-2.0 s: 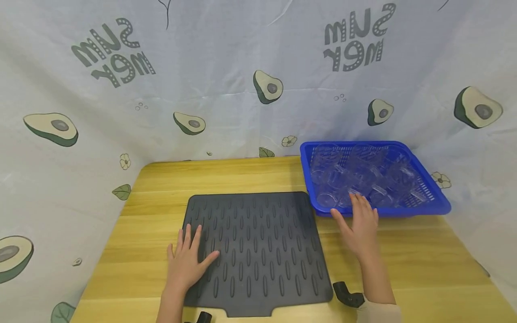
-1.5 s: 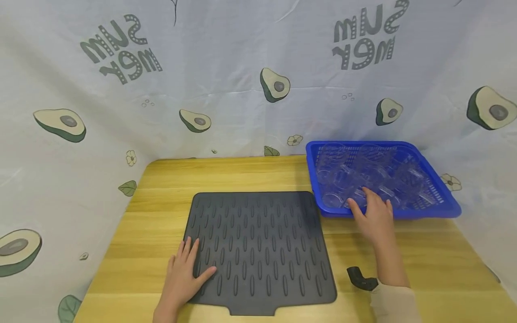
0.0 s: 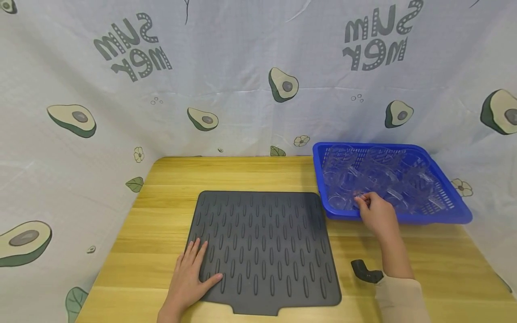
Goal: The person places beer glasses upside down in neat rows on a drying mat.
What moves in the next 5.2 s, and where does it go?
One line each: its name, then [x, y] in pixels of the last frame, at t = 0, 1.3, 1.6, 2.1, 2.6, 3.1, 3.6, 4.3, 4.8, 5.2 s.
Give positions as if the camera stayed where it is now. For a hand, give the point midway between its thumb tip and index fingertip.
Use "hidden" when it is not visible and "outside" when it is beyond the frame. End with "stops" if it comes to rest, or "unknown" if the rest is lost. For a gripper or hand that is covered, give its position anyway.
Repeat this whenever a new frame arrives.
clear beer glass with handle: [345, 190] [347, 188] [351, 183] [351, 177] [337, 180] [319, 186] [300, 193] [282, 201] [272, 208] [266, 212]
right hand: [370, 200] [374, 189] [379, 184] [382, 183] [368, 187] [349, 192] [331, 198] [312, 205] [301, 210] [295, 215]

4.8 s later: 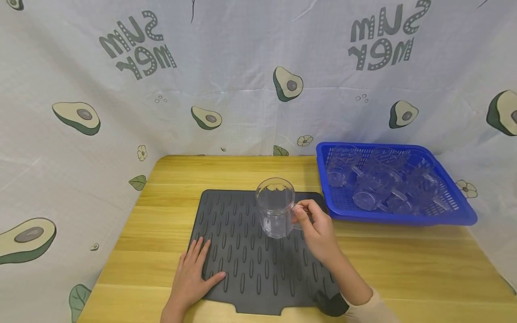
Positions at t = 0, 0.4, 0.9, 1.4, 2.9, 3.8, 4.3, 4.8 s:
clear beer glass with handle: [276, 207] [270, 212] [268, 215] [268, 215] [259, 232] [255, 241] [254, 244] [254, 247]
right hand: [305, 210] [300, 215] [298, 217] [297, 218] [290, 240] [286, 256] [284, 261] [284, 265]

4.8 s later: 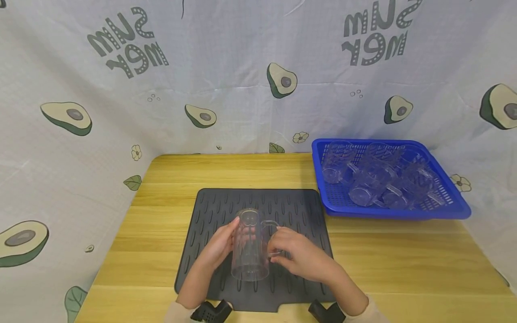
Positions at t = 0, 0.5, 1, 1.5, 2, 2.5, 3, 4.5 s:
right hand: [280, 262] [282, 266] [279, 265] [278, 256] [281, 245] [282, 235] [282, 231] [277, 232]

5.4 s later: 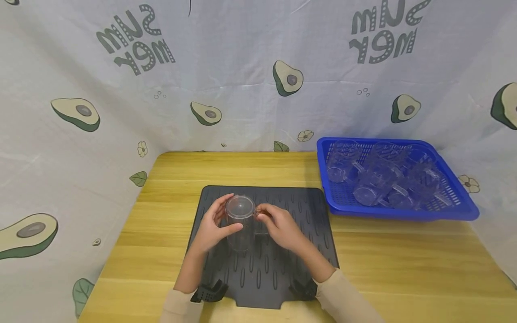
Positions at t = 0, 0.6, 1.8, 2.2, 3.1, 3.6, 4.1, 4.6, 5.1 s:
clear beer glass with handle: [241, 223] [232, 207] [221, 189] [220, 187] stops
left hand: [246, 211] [235, 199] [225, 185] [225, 180] [219, 180] [211, 191] [213, 208] [218, 229] [224, 244]
right hand: [265, 215] [255, 202] [242, 188] [243, 184] [251, 182] [263, 185] [275, 191] [287, 201] [305, 205]

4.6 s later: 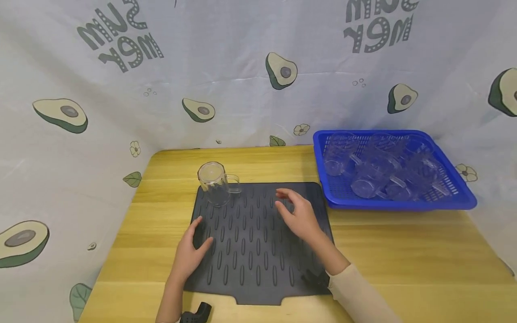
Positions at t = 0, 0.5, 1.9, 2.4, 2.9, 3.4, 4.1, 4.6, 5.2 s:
left hand: [214, 229] [222, 244] stops
right hand: [285, 198] [303, 201] [400, 176] [412, 177] [404, 180] [402, 182] [398, 187] [398, 184] [402, 179]

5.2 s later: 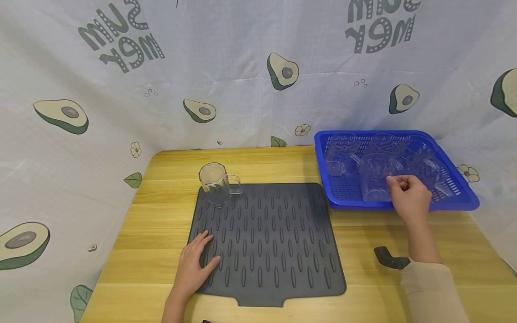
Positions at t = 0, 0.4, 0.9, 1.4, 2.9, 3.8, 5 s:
clear beer glass with handle: [376, 179] [374, 179] [371, 175] [372, 170] [349, 175] [324, 187] [291, 204]
right hand: [404, 179] [404, 177] [404, 174] [408, 170] [386, 180] [362, 193] [329, 202]

